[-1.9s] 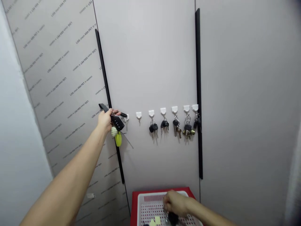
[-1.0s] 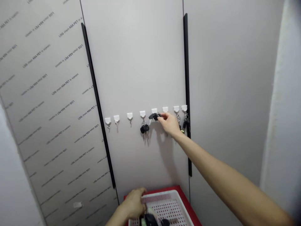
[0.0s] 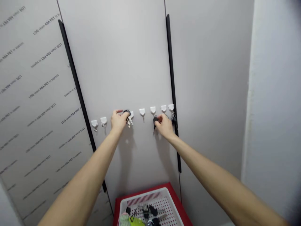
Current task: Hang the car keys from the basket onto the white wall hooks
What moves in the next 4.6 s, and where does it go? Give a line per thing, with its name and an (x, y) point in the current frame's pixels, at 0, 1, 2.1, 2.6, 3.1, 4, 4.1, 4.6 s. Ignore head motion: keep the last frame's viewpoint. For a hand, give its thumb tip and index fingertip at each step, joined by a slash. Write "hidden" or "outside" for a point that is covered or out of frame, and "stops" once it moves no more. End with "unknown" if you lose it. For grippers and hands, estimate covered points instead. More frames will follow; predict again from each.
key bunch with brass ornament: (165, 128) (165, 128) (165, 128) (172, 119) (167, 121) (149, 213) (148, 215) (148, 215)
ring of round black-headed keys: (127, 116) (139, 160) hidden hidden hidden hidden hidden hidden
black keys with small fob: (174, 120) (174, 120) (175, 120) (172, 105) (172, 104) hidden hidden hidden
left hand: (127, 113)/(122, 110) (141, 161)/(141, 154) (164, 138)/(158, 132) (167, 110)/(169, 109) (167, 111)/(167, 112) (151, 202)/(153, 198) (145, 193)/(146, 191) (121, 147)/(127, 166)
right hand: (156, 121)/(156, 118) (150, 116)/(154, 114) (175, 122)/(176, 117) (172, 106)/(169, 102) (173, 106)/(171, 103) unknown

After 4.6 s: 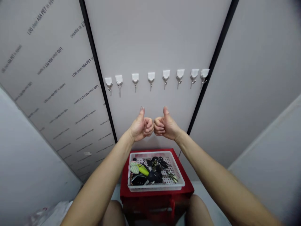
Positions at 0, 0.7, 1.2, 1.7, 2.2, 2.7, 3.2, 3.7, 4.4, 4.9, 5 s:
black strap keychain with green charms: (140, 169) (138, 170) (144, 156) (149, 148) (150, 138) (125, 150) (117, 130) (120, 127) (116, 126) (113, 127) (113, 127)
black car fob with braided strap: (138, 180) (138, 180) (138, 180) (138, 180) (138, 180) (138, 180) (138, 180) (138, 180) (138, 180) (140, 172) (142, 167)
left hand: (142, 107)/(147, 126) (136, 163)/(135, 164) (139, 145)/(138, 148) (143, 140)/(144, 142) (134, 145)/(134, 149) (130, 127)/(130, 129) (113, 102)/(113, 100) (108, 90)/(108, 94) (117, 130)/(116, 125) (133, 170)/(136, 165) (134, 168)/(136, 166)
right hand: (165, 107)/(164, 126) (142, 172)/(142, 167) (148, 161)/(145, 153) (148, 149)/(143, 143) (154, 141)/(150, 136) (131, 133)/(128, 134) (112, 108)/(110, 113) (109, 99)/(110, 102) (127, 133)/(125, 130) (142, 176)/(141, 172) (144, 170)/(142, 168)

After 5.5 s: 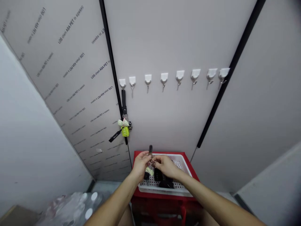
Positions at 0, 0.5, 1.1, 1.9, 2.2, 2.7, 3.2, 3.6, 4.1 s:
black car fob with braided strap: (156, 169) (150, 150) (140, 116) (136, 119) stops
key bunch with brass ornament: hidden hidden (165, 167) (165, 167) (165, 167) (166, 169) (160, 165) (153, 152) (150, 144)
left hand: (152, 155)/(150, 153) (147, 135)/(144, 131) (136, 99)/(137, 95) (149, 156)/(151, 150) (159, 168)/(161, 159) (164, 171)/(164, 167) (158, 160)/(157, 157) (152, 147)/(149, 145) (148, 136)/(146, 135)
right hand: (154, 165)/(151, 165) (145, 129)/(144, 130) (135, 92)/(135, 92) (160, 155)/(157, 154) (172, 165)/(166, 160) (169, 175)/(167, 170) (171, 168)/(163, 166) (158, 155)/(159, 156) (149, 151)/(150, 145)

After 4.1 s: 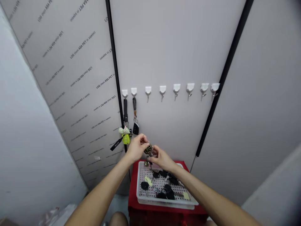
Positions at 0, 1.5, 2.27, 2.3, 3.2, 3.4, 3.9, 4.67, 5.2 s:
key bunch with brass ornament: (150, 152) (148, 113) stops
keys with silver clip: hidden hidden (166, 191) (166, 190) (165, 166) (163, 159) (165, 121) (161, 116) (161, 116)
left hand: (148, 145)/(146, 143) (152, 153)/(155, 147) (154, 190)/(162, 190) (155, 189)/(163, 189) (163, 167)/(161, 171) (158, 153)/(157, 157) (162, 117)/(163, 113) (155, 167)/(157, 162) (152, 178)/(156, 174)
right hand: (149, 159)/(149, 154) (159, 137)/(156, 134) (168, 186)/(169, 188) (168, 185)/(169, 187) (167, 158)/(169, 161) (167, 155)/(167, 156) (165, 110)/(164, 113) (169, 162)/(165, 162) (172, 191)/(166, 185)

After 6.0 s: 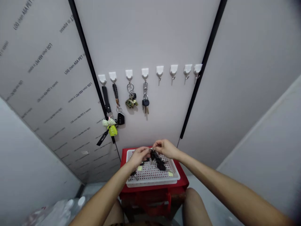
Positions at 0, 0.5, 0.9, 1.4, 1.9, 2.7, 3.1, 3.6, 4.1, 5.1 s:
ring of round black-headed keys: (153, 154) (160, 96) (158, 89) stops
bunch of small black-headed keys: (157, 157) (157, 157) (157, 157) (157, 157) (161, 161) (176, 93) (173, 89) (171, 90) stops
keys with large black oval head: (161, 166) (161, 166) (161, 166) (161, 166) (161, 166) (161, 166) (161, 166) (161, 166) (165, 171) (187, 100)
left hand: (149, 151)/(152, 151) (156, 103)/(158, 95) (156, 96)/(157, 87) (146, 156)/(149, 151) (144, 160)/(146, 158) (171, 102)/(173, 93) (170, 99)/(171, 89) (154, 165)/(159, 160) (156, 170)/(159, 164) (179, 105)/(181, 103)
right hand: (154, 149)/(154, 151) (163, 88)/(162, 89) (163, 79)/(162, 80) (160, 157)/(157, 156) (161, 157)/(158, 159) (178, 83)/(177, 84) (178, 79)/(175, 78) (166, 167)/(159, 166) (163, 166)/(161, 166) (188, 90)/(189, 92)

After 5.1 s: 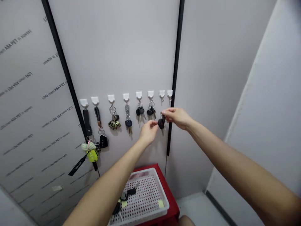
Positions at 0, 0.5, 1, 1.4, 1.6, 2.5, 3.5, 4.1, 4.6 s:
keys with large black oval head: (161, 122) (162, 108) (161, 111) stops
black keys with small fob: (131, 192) (131, 192) (131, 192) (127, 192) (124, 196) (169, 111) (167, 108) stops
left hand: (157, 126)/(158, 124) (154, 127)/(155, 122) (140, 149)/(142, 144) (123, 198)/(126, 191) (120, 201)/(123, 195) (166, 125)/(166, 115) (128, 146)/(123, 133) (112, 131)/(95, 111) (100, 132)/(83, 125)
right hand: (162, 113)/(163, 115) (165, 98)/(165, 101) (167, 104)/(165, 105) (131, 194)/(127, 192) (126, 199)/(125, 197) (171, 105)/(170, 107) (135, 152)/(129, 137) (111, 133)/(123, 106) (108, 125)/(113, 115)

